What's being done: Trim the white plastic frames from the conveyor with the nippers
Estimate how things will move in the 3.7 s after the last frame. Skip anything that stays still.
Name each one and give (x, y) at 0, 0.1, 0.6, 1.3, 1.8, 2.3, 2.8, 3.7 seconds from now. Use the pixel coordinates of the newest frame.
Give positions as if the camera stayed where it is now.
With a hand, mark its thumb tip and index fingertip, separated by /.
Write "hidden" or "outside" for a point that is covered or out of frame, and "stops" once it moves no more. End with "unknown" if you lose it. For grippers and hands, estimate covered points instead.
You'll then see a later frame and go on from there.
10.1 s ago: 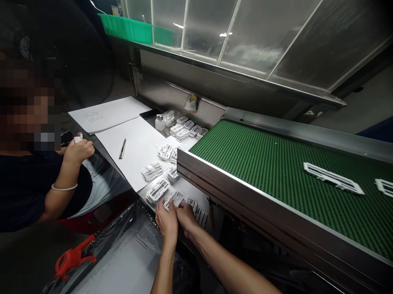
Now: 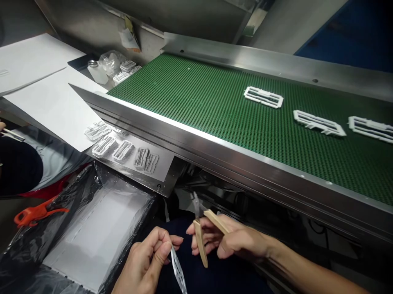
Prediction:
nippers with beige handles: (202, 223) (210, 225) (223, 250) (244, 241) (249, 231) (253, 242) (261, 249) (241, 243)
white plastic frame: (178, 271) (179, 272) (191, 277) (196, 272) (185, 261) (185, 265) (186, 269) (183, 228)
left hand: (173, 236)/(170, 255) (174, 237)/(173, 255) (189, 240)/(182, 259) (194, 234)/(189, 251) (177, 227)/(196, 227) (177, 229)/(198, 235) (179, 232)/(197, 233) (171, 215)/(176, 210)
right hand: (222, 257)/(190, 233) (223, 261)/(196, 236) (238, 257)/(213, 235) (244, 250)/(245, 248) (240, 247)/(219, 225) (238, 254)/(224, 236) (241, 255)/(229, 241) (219, 271)/(204, 240)

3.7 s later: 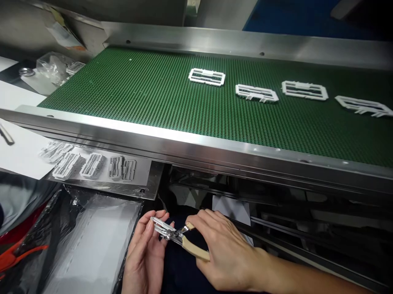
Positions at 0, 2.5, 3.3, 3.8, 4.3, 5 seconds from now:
nippers with beige handles: (186, 239) (176, 218) (186, 236) (207, 252) (213, 257) (213, 221)
white plastic frame: (163, 229) (114, 286) (145, 279) (162, 274) (172, 267) (171, 254)
white plastic frame: (206, 77) (166, 264) (180, 271) (191, 282) (195, 288) (187, 260)
left hand: (149, 219)/(155, 212) (142, 252)/(150, 245) unknown
right hand: (204, 258)/(188, 233) (165, 248)/(170, 232) (178, 258)/(179, 249) (233, 256)/(208, 239) (246, 257)/(226, 245) (231, 231)/(223, 226)

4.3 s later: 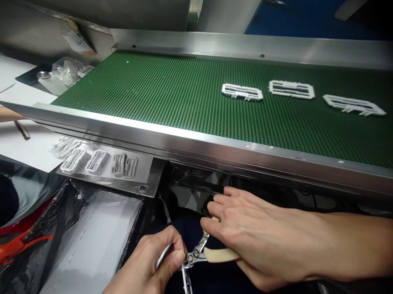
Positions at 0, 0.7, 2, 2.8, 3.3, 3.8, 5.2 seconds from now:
nippers with beige handles: (204, 250) (208, 217) (197, 204) (181, 200) (152, 186) (135, 156) (157, 222)
white plastic frame: (163, 256) (165, 245) (157, 259) (148, 264) (144, 256) (123, 267) (110, 265)
white plastic frame: (186, 279) (181, 251) (176, 255) (162, 247) (146, 253) (127, 264) (113, 263)
white plastic frame: (131, 167) (131, 167) (131, 167) (131, 167) (131, 167) (134, 168) (130, 233)
left hand: (187, 244)/(177, 264) (185, 245)/(182, 226) (165, 236)/(178, 224) (147, 226)/(155, 213) (147, 221)/(149, 229) (123, 231)/(129, 239) (120, 239)/(124, 240)
right hand: (237, 251)/(218, 239) (225, 228)/(218, 222) (205, 214)/(206, 212) (181, 211)/(183, 207) (149, 192)/(152, 189) (133, 164)/(137, 159) (142, 235)/(152, 225)

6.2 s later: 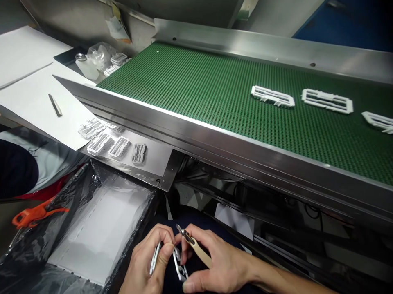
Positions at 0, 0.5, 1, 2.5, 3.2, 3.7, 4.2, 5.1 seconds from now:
nippers with beige handles: (195, 246) (200, 240) (203, 239) (209, 213) (207, 218) (201, 219) (201, 219) (202, 234)
white plastic frame: (155, 257) (160, 250) (165, 247) (164, 256) (162, 253) (160, 260) (159, 260) (167, 256)
white plastic frame: (157, 257) (161, 250) (167, 247) (172, 249) (170, 250) (169, 257) (168, 257) (173, 248)
white plastic frame: (179, 264) (184, 264) (188, 261) (186, 240) (186, 246) (187, 252) (185, 252) (194, 235)
left hand: (172, 239)/(174, 256) (177, 234)/(173, 251) (182, 231)/(179, 248) (176, 217)/(180, 208) (174, 224)/(180, 209) (172, 233)/(183, 222) (171, 233)/(183, 225) (175, 218)/(178, 219)
right hand: (188, 290)/(185, 254) (226, 244)/(207, 230) (228, 239)/(221, 235) (212, 223)/(209, 217) (214, 228)/(204, 216) (221, 228)/(202, 211) (219, 225)/(212, 220) (204, 248)/(204, 236)

